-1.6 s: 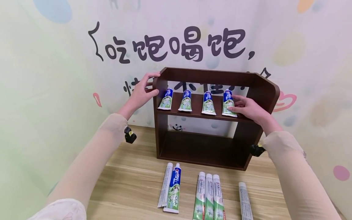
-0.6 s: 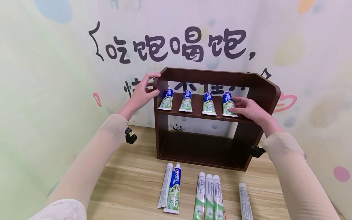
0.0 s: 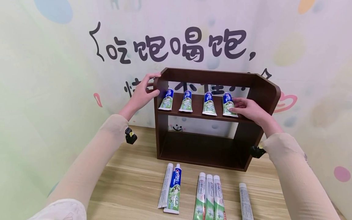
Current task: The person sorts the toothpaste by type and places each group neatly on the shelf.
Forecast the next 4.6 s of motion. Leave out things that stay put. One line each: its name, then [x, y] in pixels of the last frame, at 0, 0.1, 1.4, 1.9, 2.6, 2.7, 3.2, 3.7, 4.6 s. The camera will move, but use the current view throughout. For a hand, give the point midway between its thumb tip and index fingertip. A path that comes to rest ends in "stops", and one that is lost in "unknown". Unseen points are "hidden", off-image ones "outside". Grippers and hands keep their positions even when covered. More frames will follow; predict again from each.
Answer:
right hand: [229, 104] [230, 103] [230, 103] [232, 99] [218, 96] [215, 97] [200, 113] [190, 130] [177, 153]

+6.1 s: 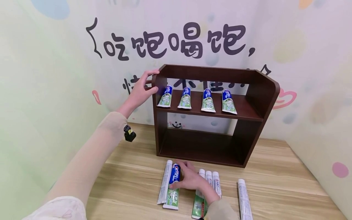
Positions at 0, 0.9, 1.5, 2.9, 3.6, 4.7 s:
blue and green Crest toothpaste tube: [174, 186] [176, 187] [177, 186] [179, 176] [181, 170] [195, 160]
right hand: [172, 172] [173, 173] [173, 174] [177, 166] [183, 165] [196, 160]

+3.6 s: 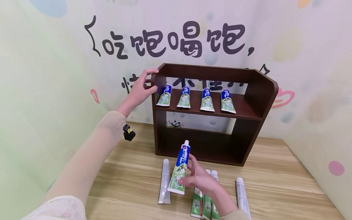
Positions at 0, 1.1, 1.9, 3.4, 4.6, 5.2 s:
blue and green Crest toothpaste tube: [180, 169] [194, 159] [217, 139] [246, 103] [248, 107] [248, 108]
right hand: [182, 164] [195, 159] [219, 141] [247, 103] [249, 110] [248, 109]

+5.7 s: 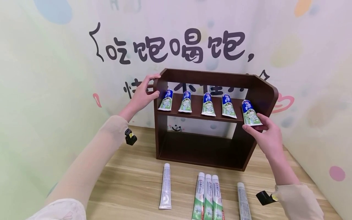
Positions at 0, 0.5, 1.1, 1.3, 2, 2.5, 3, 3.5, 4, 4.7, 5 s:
blue and green Crest toothpaste tube: [250, 114] [251, 114] [251, 114] [251, 113] [247, 110] stops
right hand: [251, 118] [253, 121] [256, 125] [255, 124] [254, 119] [252, 117] [251, 116] [251, 117] [245, 115] [223, 120] [213, 125]

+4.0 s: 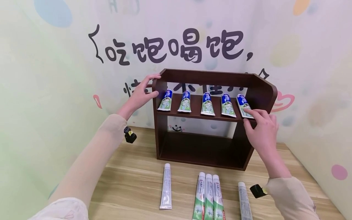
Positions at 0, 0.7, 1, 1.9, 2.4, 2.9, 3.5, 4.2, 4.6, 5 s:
right hand: [244, 114] [222, 119] [212, 125] [186, 144] [174, 153] [167, 164] [163, 173] [160, 179] [162, 181] [164, 179]

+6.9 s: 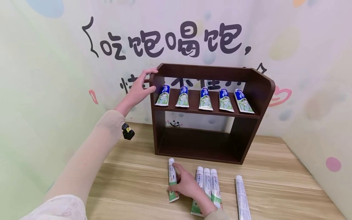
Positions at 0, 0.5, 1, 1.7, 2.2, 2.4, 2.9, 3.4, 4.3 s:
white and green toothpaste tube: [173, 180] [173, 180] [172, 180] [171, 178] [171, 175] [172, 173] [172, 163] [171, 151] [167, 138]
right hand: [170, 176] [171, 175] [172, 175] [172, 176] [172, 173] [172, 171] [173, 162] [173, 151] [169, 138]

